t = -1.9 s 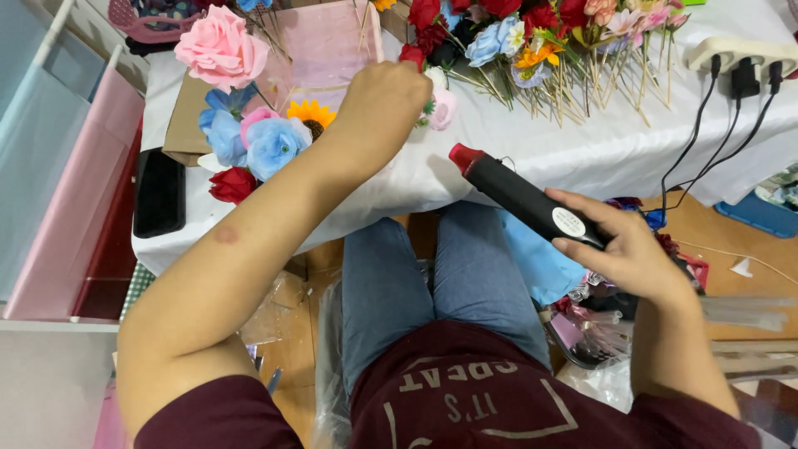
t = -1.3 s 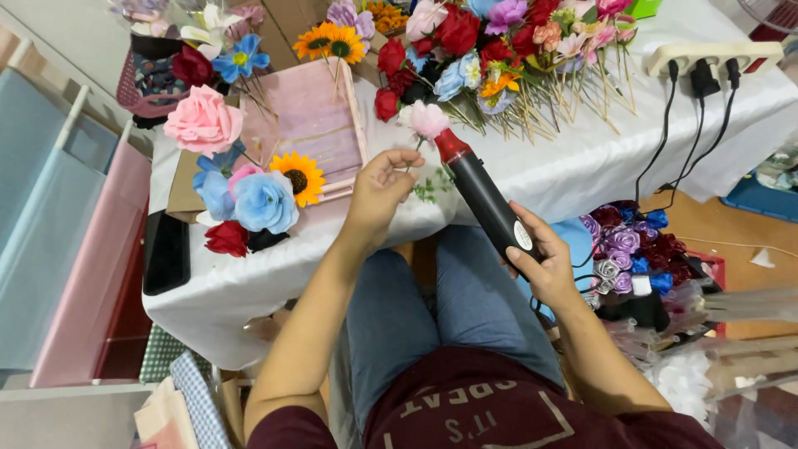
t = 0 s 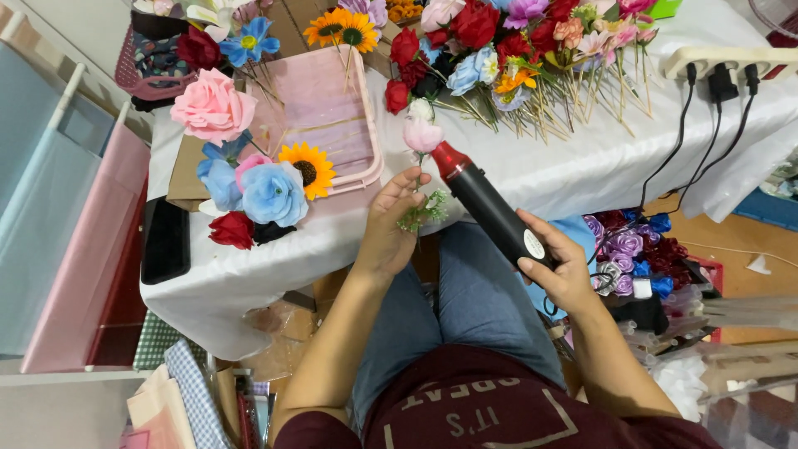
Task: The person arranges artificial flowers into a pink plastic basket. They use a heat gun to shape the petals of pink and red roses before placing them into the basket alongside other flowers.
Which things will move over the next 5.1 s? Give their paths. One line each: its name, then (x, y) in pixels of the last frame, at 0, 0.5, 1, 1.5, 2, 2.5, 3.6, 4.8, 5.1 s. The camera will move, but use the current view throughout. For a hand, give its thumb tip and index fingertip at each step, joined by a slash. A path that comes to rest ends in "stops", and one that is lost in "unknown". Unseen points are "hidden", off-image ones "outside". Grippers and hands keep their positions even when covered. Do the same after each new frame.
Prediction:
black heat gun with red nozzle: (493, 210) (498, 217) (529, 257) (533, 267) (533, 235) (520, 252) (453, 144) stops
pale pink flower with green sprig: (421, 135) (421, 153) (419, 212) (426, 216) (433, 221) (425, 209) (425, 230) (418, 223) (415, 223)
left hand: (421, 198)/(419, 170) (420, 204)/(417, 187) (404, 220)/(404, 216) (413, 222)/(413, 218) (419, 227)/(422, 226) (412, 217)/(420, 213) (416, 243)/(417, 235) (419, 234)/(416, 217) (402, 236)/(389, 216)
right hand: (522, 260)/(525, 212) (523, 266)/(528, 218) (570, 304)/(563, 252) (580, 313)/(567, 260) (574, 281)/(561, 228) (576, 312)/(544, 242) (474, 159)/(461, 117) (431, 260)/(422, 177) (447, 263)/(452, 169)

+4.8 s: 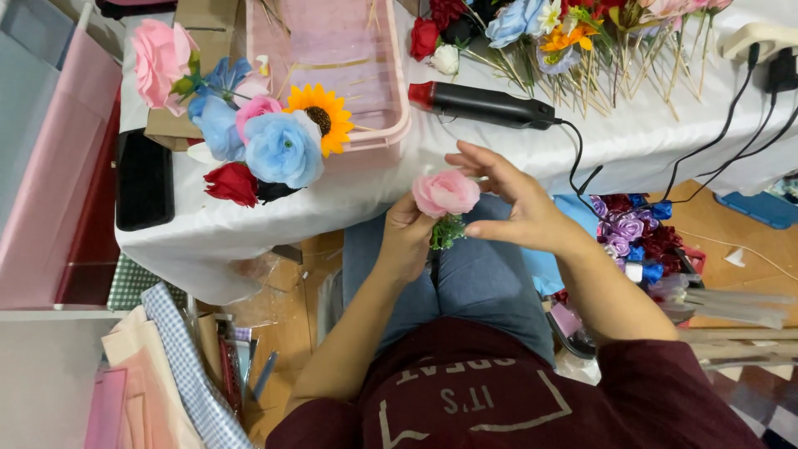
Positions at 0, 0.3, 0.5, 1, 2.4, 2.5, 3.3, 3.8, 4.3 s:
pale pink flower with green sprig: (445, 193) (442, 192) (453, 189) (465, 180) (457, 196) (440, 183) (526, 87) (516, 5) outside
large salmon-pink rose: (162, 64) (162, 64) (162, 64) (162, 64) (162, 64) (162, 64) (162, 64) (158, 61) (161, 42)
left hand: (446, 206)/(444, 186) (426, 205)/(414, 181) (437, 203)/(432, 190) (450, 204)/(447, 189) (444, 223)/(438, 217) (431, 220)/(426, 214) (183, 180)/(189, 197) (191, 106)/(197, 92) (198, 78)/(179, 56)
right hand: (462, 238)/(463, 142) (485, 246)/(503, 138) (435, 243)/(482, 138) (434, 203)/(491, 122) (453, 224)/(462, 220) (442, 234)/(451, 228) (480, 127)/(476, 133) (474, 37)/(458, 39) (421, 7)/(412, 30)

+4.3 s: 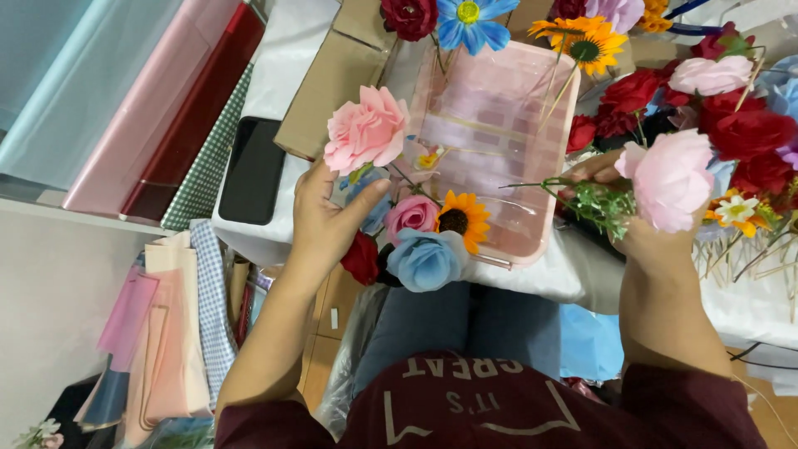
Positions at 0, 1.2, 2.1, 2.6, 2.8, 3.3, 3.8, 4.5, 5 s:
pale pink flower with green sprig: (668, 180) (529, 179) (516, 173) (490, 168) (474, 188) (470, 195) (470, 171) (445, 171) (453, 165)
large salmon-pink rose: (367, 130) (428, 153) (405, 176) (397, 189) (402, 187) (411, 181) (403, 167) (399, 185) (396, 176)
left hand: (387, 179)/(375, 143) (426, 180)/(420, 144) (403, 197)/(414, 163) (411, 202)/(407, 156) (409, 215)/(411, 169) (411, 209)/(406, 159) (424, 229)/(410, 176) (396, 240)/(377, 242) (409, 333)/(403, 317)
right hand: (637, 183)/(608, 184) (506, 191)/(514, 184) (492, 192)/(491, 186) (475, 189)/(482, 170) (457, 215)/(462, 194) (447, 206)/(470, 203) (469, 209)/(476, 196) (458, 228)/(455, 200) (637, 252)/(639, 244)

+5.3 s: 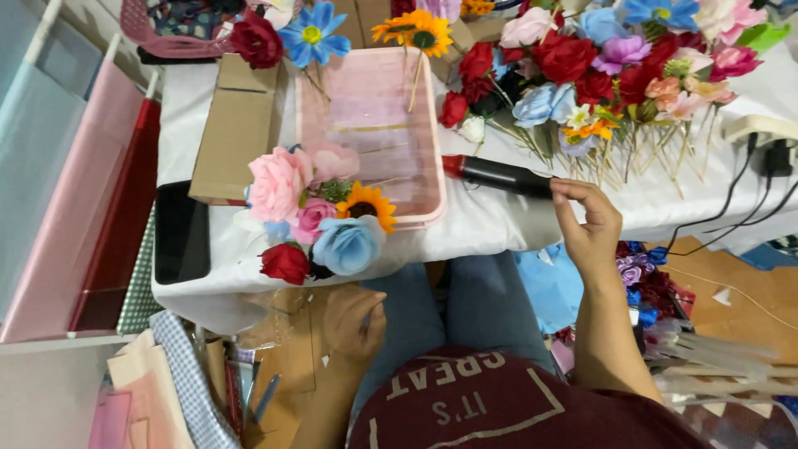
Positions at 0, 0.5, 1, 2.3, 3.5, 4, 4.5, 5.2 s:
black heat gun with red nozzle: (505, 177) (501, 174) (618, 189) (620, 240) (528, 366) (522, 357) (524, 357) (533, 333)
red rose on a stick: (476, 61) (476, 61) (476, 61) (525, 188) (439, 312) (422, 304) (441, 321) (424, 304)
left hand: (381, 302)/(384, 294) (494, 268)/(496, 265) (534, 151)/(512, 134) (516, 239)/(518, 219) (423, 326)/(430, 317) (411, 320)/(419, 317) (419, 329)/(427, 319) (394, 318)/(406, 306)
right hand: (556, 193)/(554, 187) (513, 199)/(520, 164) (599, 223)/(608, 200) (604, 297)/(601, 249) (557, 410)/(542, 347) (555, 401)/(547, 345) (551, 393)/(541, 343) (556, 373)/(554, 324)

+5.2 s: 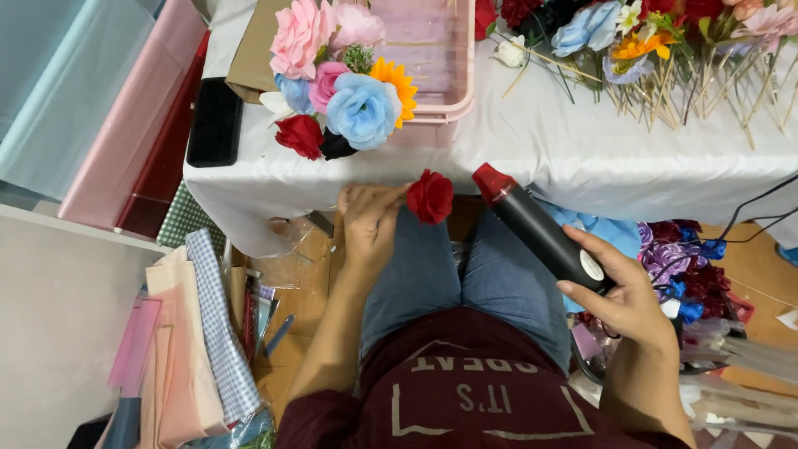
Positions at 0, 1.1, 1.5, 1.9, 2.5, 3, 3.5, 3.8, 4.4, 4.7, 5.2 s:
black heat gun with red nozzle: (542, 232) (529, 231) (533, 203) (526, 205) (511, 245) (516, 228) (524, 237) (525, 254) (523, 257) (533, 244) (533, 248)
red rose on a stick: (430, 197) (428, 181) (419, 167) (417, 161) (417, 166) (424, 174) (430, 193) (424, 203) (438, 207) (446, 211) (450, 212)
left hand: (396, 200)/(409, 186) (413, 192)/(422, 179) (414, 191)/(415, 212) (405, 189)/(410, 169) (418, 200)/(394, 170) (427, 203)/(414, 179) (418, 208)/(408, 187) (407, 207)/(401, 191) (414, 211)/(413, 194) (417, 211)/(423, 200) (423, 216)/(429, 207)
right hand: (563, 286)/(569, 230) (551, 278)/(552, 220) (550, 262)/(563, 204) (540, 266)/(551, 209) (544, 300)/(543, 244) (539, 283)/(545, 228) (546, 291)/(552, 233) (553, 303)/(552, 250) (545, 303)/(541, 247) (554, 294)/(555, 238) (556, 297)/(555, 242)

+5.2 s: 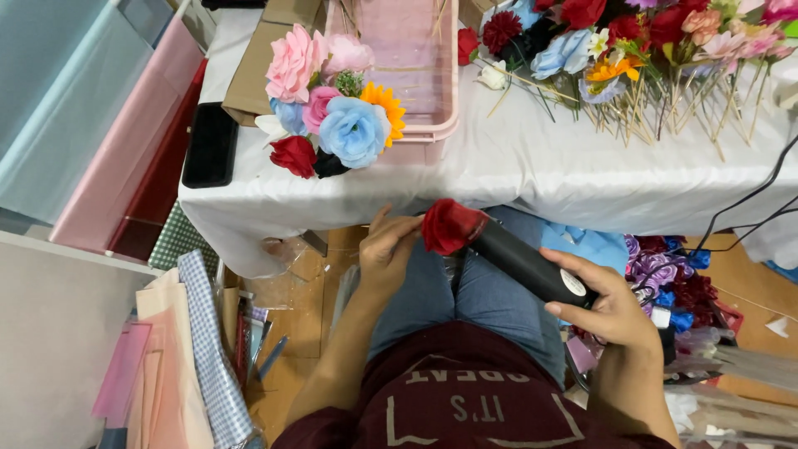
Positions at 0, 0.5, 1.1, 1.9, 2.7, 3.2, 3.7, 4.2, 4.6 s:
black heat gun with red nozzle: (524, 259) (529, 247) (516, 259) (530, 264) (523, 245) (508, 262) (505, 271) (499, 275) (498, 274)
red rose on a stick: (443, 226) (437, 229) (438, 231) (430, 221) (412, 218) (409, 212) (405, 215) (401, 212) (397, 212)
left hand: (417, 231)/(422, 221) (411, 232)/(416, 224) (413, 236)/(420, 227) (407, 232)/(411, 223) (396, 228)/(399, 214) (392, 223)/(387, 216) (384, 222)/(386, 211) (376, 221)/(379, 215) (375, 224)/(373, 220)
right hand: (549, 306)/(545, 253) (556, 303)/(558, 245) (547, 307)/(539, 252) (564, 311)/(554, 256) (554, 299)/(554, 242) (539, 312)/(530, 256) (539, 318)/(527, 264) (530, 324)/(521, 270) (529, 323)/(520, 269)

